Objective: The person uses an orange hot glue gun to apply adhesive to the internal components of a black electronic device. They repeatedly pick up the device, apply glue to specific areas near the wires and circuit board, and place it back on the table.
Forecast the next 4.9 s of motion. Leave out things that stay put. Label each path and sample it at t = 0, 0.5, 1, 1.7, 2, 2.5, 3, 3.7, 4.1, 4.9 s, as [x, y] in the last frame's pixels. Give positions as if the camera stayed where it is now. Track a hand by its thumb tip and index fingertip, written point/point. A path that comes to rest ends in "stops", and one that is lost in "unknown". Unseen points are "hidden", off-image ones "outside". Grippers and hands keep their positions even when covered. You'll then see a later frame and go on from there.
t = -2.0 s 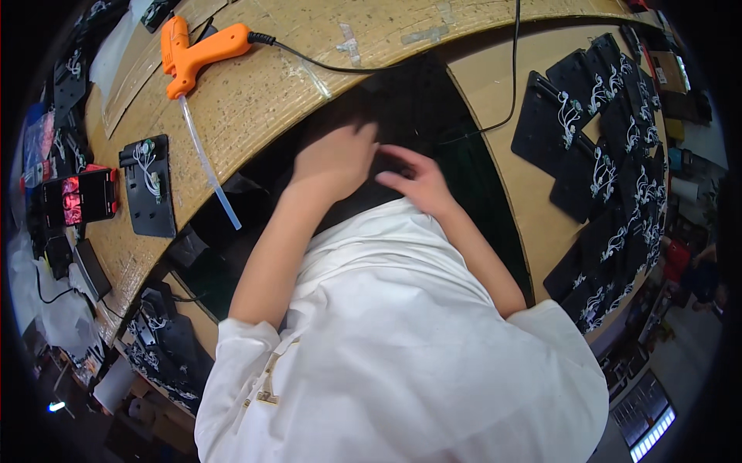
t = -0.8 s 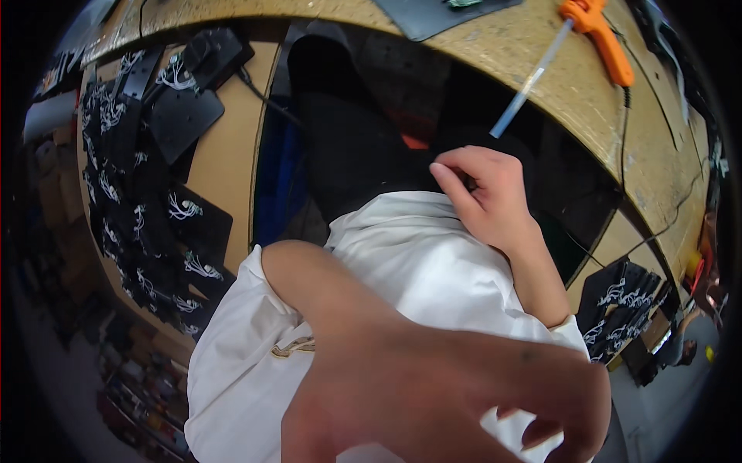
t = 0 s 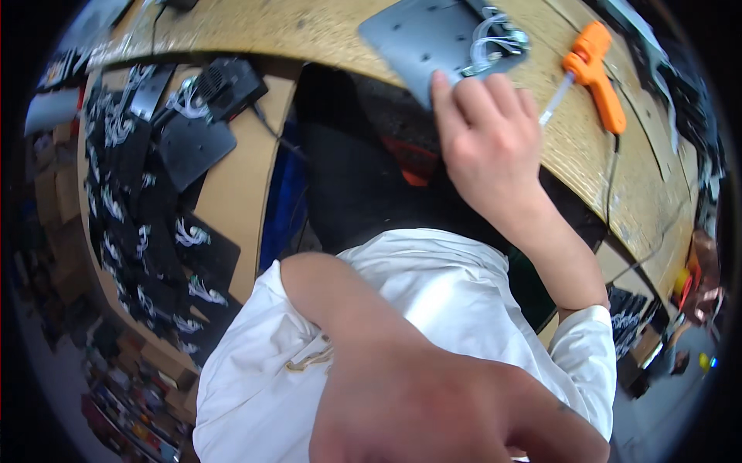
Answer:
orange hot glue gun: [591, 60] [591, 60] [591, 60] [591, 60] [591, 60] [597, 79] [570, 111] [571, 100] [571, 105] [576, 112]
black plastic panel with wires: [438, 44] [658, 351] hidden hidden hidden hidden hidden hidden hidden hidden
black plastic panel with wires: hidden hidden hidden hidden [579, 97] [495, 23] [468, 28] [475, 25] [463, 27] outside
left hand: outside outside [615, 350]/[695, 253] [501, 71]/[499, 60] [529, 81]/[532, 59] [476, 56]/[468, 51] [471, 62]/[459, 55] [477, 59]/[464, 53] [474, 60]/[460, 59] [444, 34]/[438, 11]
right hand: [455, 109]/[452, 94] [651, 362]/[657, 367] [603, 374]/[604, 376] unknown

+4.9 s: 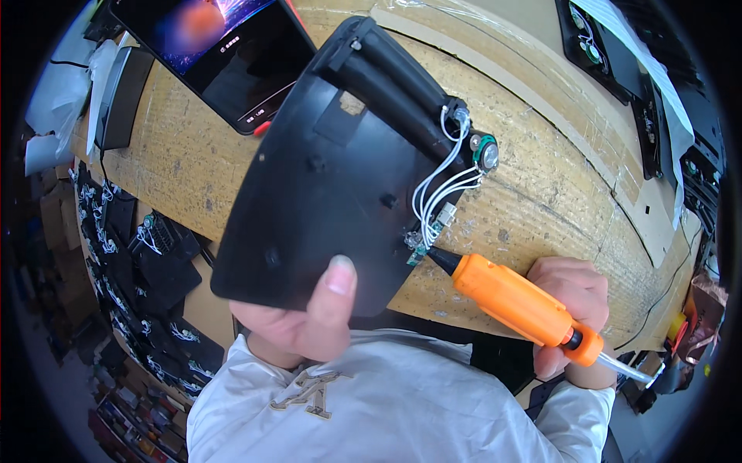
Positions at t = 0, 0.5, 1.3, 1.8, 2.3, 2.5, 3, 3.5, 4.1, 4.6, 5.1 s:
orange hot glue gun: [517, 301] [542, 293] [706, 255] [555, 291] [553, 287] [554, 288] [551, 283] [556, 278] [540, 297] [542, 292] [539, 286]
black plastic panel with wires: [342, 179] [360, 195] [377, 234] [372, 233] [367, 230] [362, 228] [360, 223] [351, 216] [368, 231] [360, 223] [357, 220]
left hand: [333, 261]/[330, 217] [324, 251]/[320, 195] [313, 260]/[318, 208] [304, 256]/[329, 215] [295, 262]/[318, 212] [285, 258]/[312, 192] [279, 254]/[305, 185] [267, 248]/[293, 167] [294, 245]/[316, 210] [286, 212]/[295, 186] [286, 207]/[289, 178]
right hand: [519, 389]/[526, 307] [567, 378]/[539, 296] [713, 294]/[683, 240] [600, 351]/[555, 301] [598, 351]/[559, 294] [597, 355]/[561, 294] [590, 350]/[564, 282] [587, 360]/[562, 299] [549, 388]/[548, 303] [543, 383]/[551, 306] [525, 378]/[553, 314]

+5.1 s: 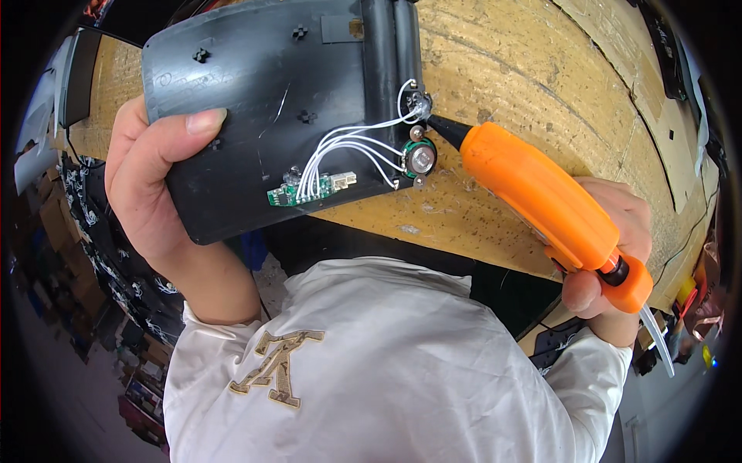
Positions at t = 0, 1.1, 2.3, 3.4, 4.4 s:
orange hot glue gun: [545, 199] [597, 155] [631, 165] [631, 165] [629, 181]
black plastic panel with wires: [284, 116] [283, 138] [543, 401] hidden hidden
left hand: [190, 114]/[201, 85] [239, 169]/[262, 141] [496, 101]/[501, 96] [420, 185]/[428, 78] [285, 104]/[292, 89]
right hand: [527, 330]/[565, 242] [579, 234]/[585, 191] [537, 402]/[534, 402] unknown

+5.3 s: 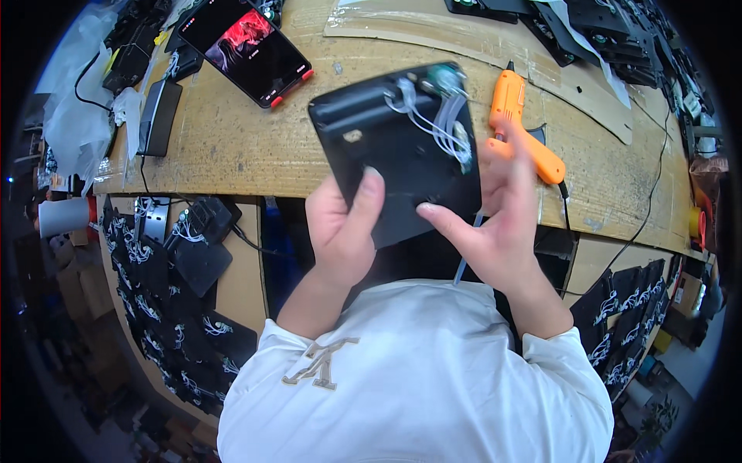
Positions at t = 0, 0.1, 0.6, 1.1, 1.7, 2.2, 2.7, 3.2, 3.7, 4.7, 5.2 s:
orange hot glue gun: [514, 122] [514, 122] [514, 122] [514, 122] [510, 117] [449, 183] [448, 190] [469, 174] [478, 143] [475, 151] [472, 155]
black plastic panel with wires: [397, 153] [390, 157] [381, 160] [357, 136] [356, 154] [360, 150] [360, 156] [358, 151] [355, 145] [352, 154] [350, 158]
left hand: [372, 177]/[392, 155] [356, 171]/[387, 156] [328, 172]/[371, 157] [358, 180]/[350, 149] [330, 168]/[334, 112] [315, 147]/[341, 94] [314, 151]/[337, 101] [317, 151]/[340, 97] [310, 157]/[330, 100] [306, 156]/[324, 104] [309, 158]/[325, 108]
right hand: [434, 211]/[465, 136] [449, 209]/[469, 158] [530, 222]/[533, 217] [594, 207]/[608, 176] [531, 184]/[514, 140] [465, 229]/[473, 205] [464, 227]/[472, 210] [460, 230]/[470, 197] [525, 169]/[493, 173] [495, 189]/[490, 176] [491, 192]/[485, 179]

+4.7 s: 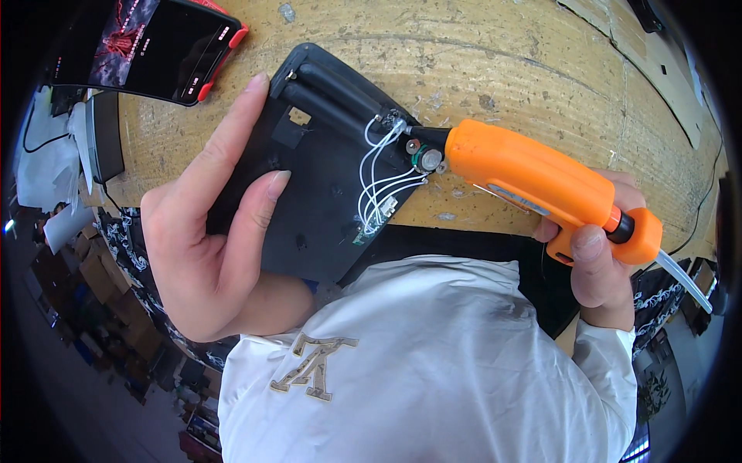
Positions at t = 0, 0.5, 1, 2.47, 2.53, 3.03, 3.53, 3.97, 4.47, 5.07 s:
orange hot glue gun: [538, 181] [532, 180] [531, 183] [467, 237] [472, 236] [480, 233] [495, 217] [629, 77] stops
black plastic panel with wires: [325, 164] [323, 170] [320, 173] [305, 168] [305, 169] [298, 166] [291, 165] [320, 97] [621, 410] hidden
left hand: [253, 180]/[261, 90] [258, 181]/[266, 94] [259, 183]/[267, 93] [276, 187]/[241, 118] [275, 184]/[238, 117] [262, 177]/[224, 110] [252, 170]/[206, 109] [213, 164]/[147, 120] [291, 35]/outside [300, 82]/[273, 29]
right hand: [554, 243]/[546, 194] [547, 247]/[538, 198] [539, 262]/[538, 207] [434, 297]/[477, 256] [437, 298]/[479, 259] [447, 295]/[486, 259] [483, 272]/[519, 268] [615, 256]/[654, 188] [603, 417]/[604, 413] [634, 377]/[626, 381]

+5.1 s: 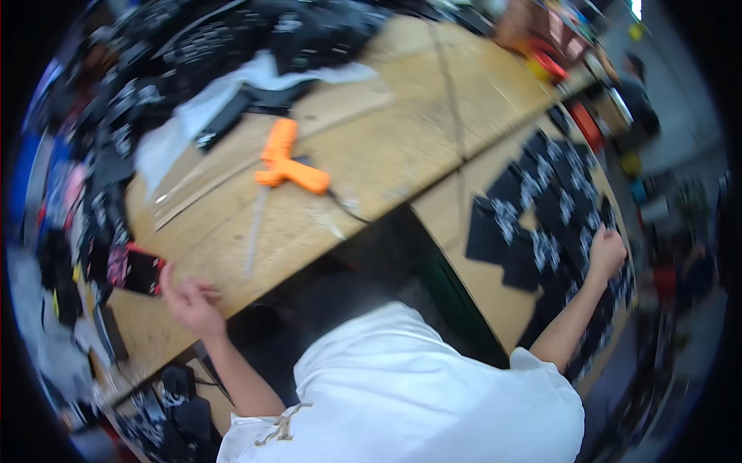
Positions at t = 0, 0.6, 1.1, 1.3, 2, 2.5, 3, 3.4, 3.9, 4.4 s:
orange hot glue gun: [285, 160] [285, 160] [285, 160] [284, 160] [240, 270] [244, 264] [245, 265] [274, 173] [245, 205] [243, 206]
black plastic panel with wires: hidden [283, 48] [181, 284] [180, 273] [177, 281] [177, 283] [173, 289] [176, 286] [186, 280] [186, 281]
left hand: [186, 277]/[171, 262] [213, 290]/[195, 277] [219, 300]/[167, 277] [195, 291]/[170, 271] [188, 296]/[170, 282] [189, 296]/[173, 284] [180, 295]/[164, 280] [183, 300]/[168, 284] [193, 305]/[175, 290] [193, 310]/[174, 294]
right hand: [603, 225]/[606, 237] [285, 54]/[273, 45] [237, 293]/[211, 274] [299, 173]/[289, 146] [234, 289]/[260, 266] [238, 282]/[268, 265] [240, 284]/[270, 266] [287, 147]/[273, 191] [242, 173]/[255, 214] [235, 180]/[256, 214]

